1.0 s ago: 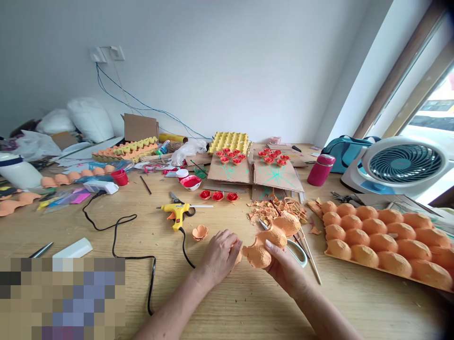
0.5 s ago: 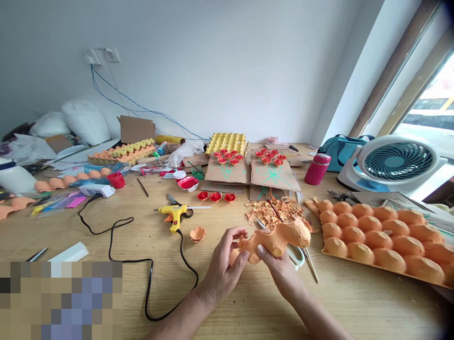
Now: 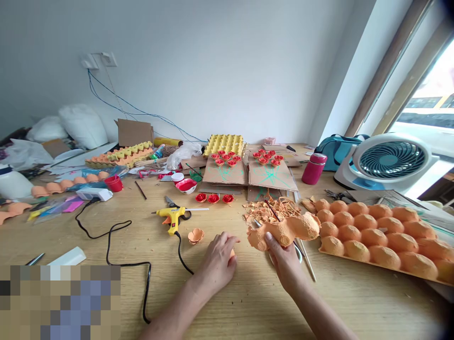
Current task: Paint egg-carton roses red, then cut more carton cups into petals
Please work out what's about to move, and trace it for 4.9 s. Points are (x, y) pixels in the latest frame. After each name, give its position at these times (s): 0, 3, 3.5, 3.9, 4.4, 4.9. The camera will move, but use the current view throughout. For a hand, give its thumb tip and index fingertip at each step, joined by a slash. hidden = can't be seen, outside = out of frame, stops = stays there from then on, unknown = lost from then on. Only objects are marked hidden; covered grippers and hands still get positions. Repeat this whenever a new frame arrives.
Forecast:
short orange egg-carton strip: hidden (268, 244) (277, 230) (267, 233) (254, 236) (247, 242)
orange egg-carton cup: (232, 253) (227, 234) stops
orange egg-carton cup: hidden (248, 258) (250, 268) (244, 258) (243, 262) (243, 262)
left hand: (231, 257)/(242, 244) (261, 277)/(256, 264) (255, 276)/(263, 263) (249, 253)/(254, 252) (247, 246)/(245, 230) (247, 252)/(247, 231)

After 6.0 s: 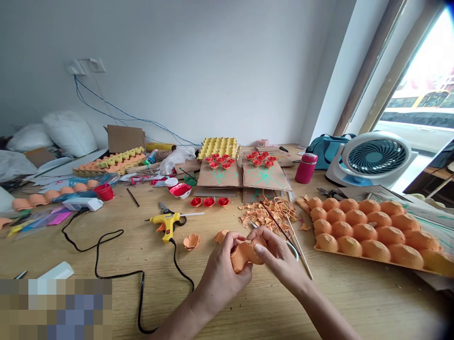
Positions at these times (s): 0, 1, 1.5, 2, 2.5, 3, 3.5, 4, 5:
short orange egg-carton strip: (248, 254) (291, 266) (260, 262) (257, 266) (257, 266) hidden hidden hidden hidden
large orange egg tray: (369, 234) (369, 234) (369, 234) (369, 234) (369, 234) (369, 234) (371, 232) (358, 205) (269, 202)
orange egg-carton cup: hidden (250, 283) (224, 244) (213, 259) stops
left hand: (247, 265)/(245, 244) (256, 298)/(261, 262) (225, 243)/(232, 238) (221, 232)/(225, 232) (235, 253)/(241, 253) (263, 292)/(268, 272) (258, 262)/(264, 255) (262, 267)/(267, 246) (258, 244)/(249, 227)
right hand: (252, 246)/(250, 245) (278, 225)/(279, 248) (252, 235)/(254, 252) (254, 234)/(254, 242) (268, 223)/(268, 230) (387, 270)/(391, 268) (372, 246)/(377, 241) (356, 221)/(360, 216) (296, 229)/(283, 211)

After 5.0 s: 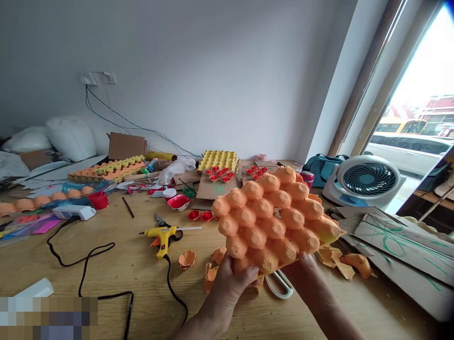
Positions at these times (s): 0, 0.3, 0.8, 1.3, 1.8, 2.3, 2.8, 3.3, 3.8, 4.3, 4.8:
large orange egg tray: (273, 222) (277, 228) (272, 233) (267, 239) (266, 240) (266, 241) (268, 240) (281, 233) (274, 239) (273, 241) (273, 247)
left hand: (260, 265)/(250, 245) (264, 272)/(252, 250) (262, 272)/(252, 250) (266, 279)/(255, 257) (272, 286)/(261, 261) (276, 292)/(269, 262) (275, 294)/(270, 265) (258, 260)/(258, 244) (259, 262)/(260, 251) (259, 266)/(262, 254) (266, 272)/(265, 250)
right hand: (299, 251)/(285, 230) (301, 248)/(291, 229) (293, 243)/(285, 231) (291, 239)/(283, 230) (291, 241)/(282, 229) (293, 241)/(282, 232) (293, 241)/(282, 230) (301, 246)/(297, 228) (298, 244)/(289, 229) (300, 242)/(290, 231) (301, 240)/(289, 230)

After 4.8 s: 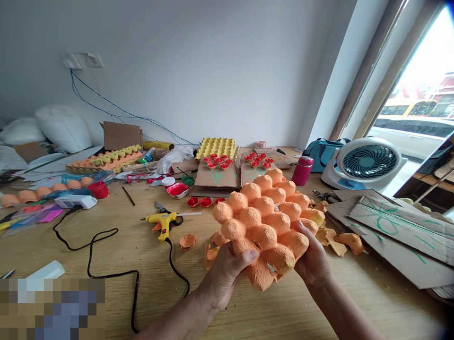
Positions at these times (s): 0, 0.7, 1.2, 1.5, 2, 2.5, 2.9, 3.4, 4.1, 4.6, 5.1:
large orange egg tray: (266, 227) (285, 220) (270, 228) (271, 233) (271, 234) (269, 238) (271, 238) (277, 233) (274, 240) (273, 245) (270, 245)
left hand: (259, 250)/(259, 231) (238, 227)/(246, 221) (232, 220)/(236, 216) (237, 225)/(241, 222) (241, 230)/(243, 227) (245, 233)/(247, 229) (247, 238)/(250, 230) (227, 216)/(234, 217) (226, 220)/(233, 221) (224, 223)/(231, 216) (220, 214)/(236, 212)
right hand: (295, 221)/(284, 212) (304, 226)/(297, 212) (319, 232)/(295, 218) (323, 222)/(298, 215) (313, 218)/(296, 211) (309, 215)/(291, 212) (313, 215)/(294, 213) (323, 219)/(306, 210) (314, 215)/(297, 213) (303, 218)/(290, 220) (304, 220)/(288, 219)

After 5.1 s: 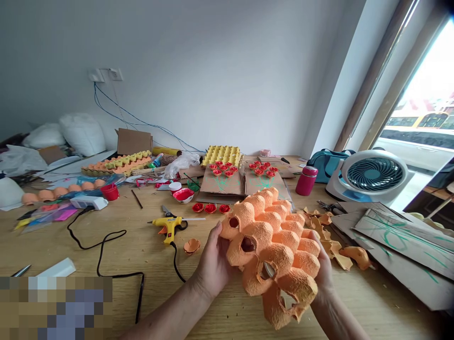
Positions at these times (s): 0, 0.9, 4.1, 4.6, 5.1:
large orange egg tray: (273, 253) (272, 251) (358, 240) stops
long orange egg-carton strip: hidden hidden (208, 234) (197, 251) (200, 280)
left hand: (226, 220)/(240, 219) (249, 247)/(251, 236) (220, 215)/(216, 213) (210, 228)/(209, 228) (217, 255)/(214, 253)

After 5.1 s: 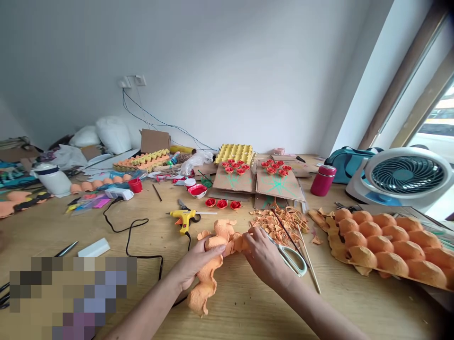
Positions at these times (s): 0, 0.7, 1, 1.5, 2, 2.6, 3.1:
long orange egg-carton strip: (211, 266) (239, 234) (259, 228) (272, 242) (274, 243) (274, 244) (308, 230)
orange egg-carton cup: hidden hidden hidden hidden hidden (251, 263) (258, 274)
left hand: (227, 245)/(224, 244) (238, 228)/(238, 222) (255, 253)/(254, 238) (261, 273)/(254, 244) (258, 271)/(252, 252) (259, 279)/(254, 257) (259, 293)/(266, 268)
right hand: (248, 250)/(240, 247) (238, 258)/(239, 252) (252, 246)/(253, 245) (266, 242)/(265, 235) (269, 238)/(266, 235) (275, 235)/(273, 234) (305, 223)/(306, 222)

